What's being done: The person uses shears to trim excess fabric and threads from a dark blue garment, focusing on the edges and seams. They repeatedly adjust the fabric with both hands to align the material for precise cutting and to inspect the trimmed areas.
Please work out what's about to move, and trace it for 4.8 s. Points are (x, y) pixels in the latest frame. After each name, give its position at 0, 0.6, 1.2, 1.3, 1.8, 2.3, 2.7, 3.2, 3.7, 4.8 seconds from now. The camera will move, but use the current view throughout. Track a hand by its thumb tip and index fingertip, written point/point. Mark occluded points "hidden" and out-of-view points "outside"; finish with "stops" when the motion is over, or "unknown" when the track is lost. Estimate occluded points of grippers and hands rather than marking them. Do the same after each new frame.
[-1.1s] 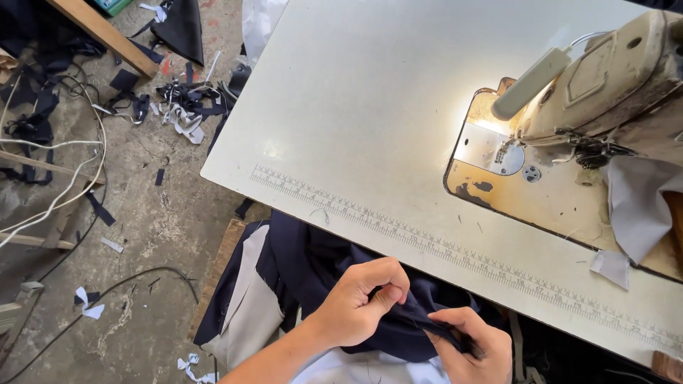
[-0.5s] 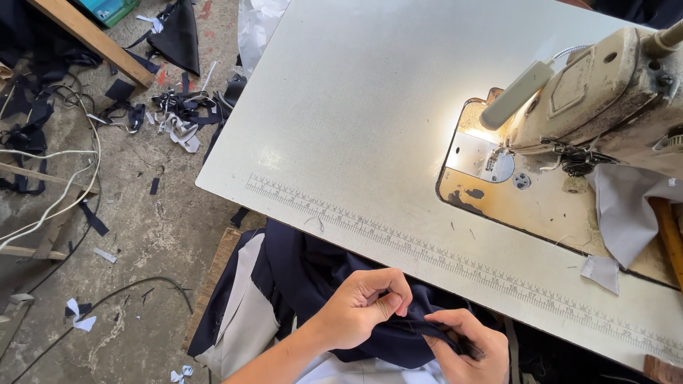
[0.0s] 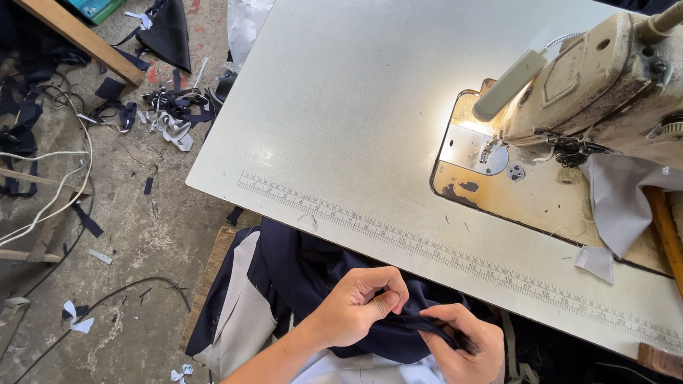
dark blue garment: (315, 279) (312, 275) (313, 279) (312, 279) (299, 271) (319, 277) (320, 275) (320, 276) (314, 275) (312, 273)
black shears: (461, 339) (460, 336) (462, 335) (461, 333) (463, 321) (452, 317) (455, 321) (457, 314) stops
left hand: (394, 296)/(395, 311) (393, 293)/(395, 308) (386, 303)/(391, 315) (387, 304)/(390, 317) (386, 293)/(382, 281) (364, 284)/(361, 295) (368, 284)/(369, 289) (387, 288)/(388, 300) (391, 284)/(382, 299) (389, 286)/(386, 290)
right hand: (418, 325)/(422, 321) (415, 323)/(421, 316) (416, 322)/(420, 315) (418, 320)/(421, 314) (425, 309)/(433, 304) (417, 305)/(409, 301) (421, 306)/(424, 327) (424, 298)/(424, 312) (425, 296)/(421, 306) (428, 295)/(424, 303)

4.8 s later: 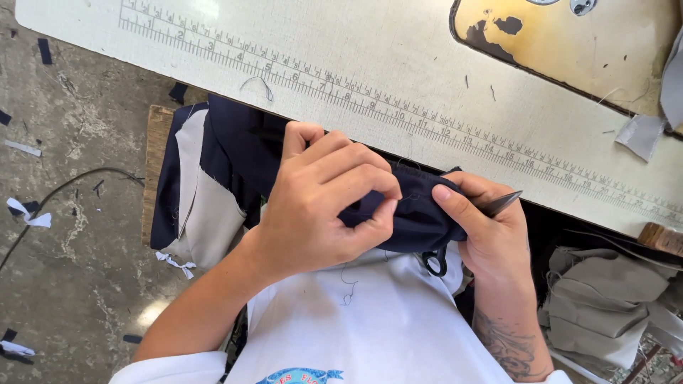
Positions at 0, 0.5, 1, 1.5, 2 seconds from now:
dark blue garment: (280, 171) (298, 177) (284, 175) (272, 171) (287, 178)
left hand: (396, 188)/(391, 194) (389, 185)/(409, 213) (399, 176)/(382, 191) (399, 182)/(392, 182) (379, 180)/(393, 206)

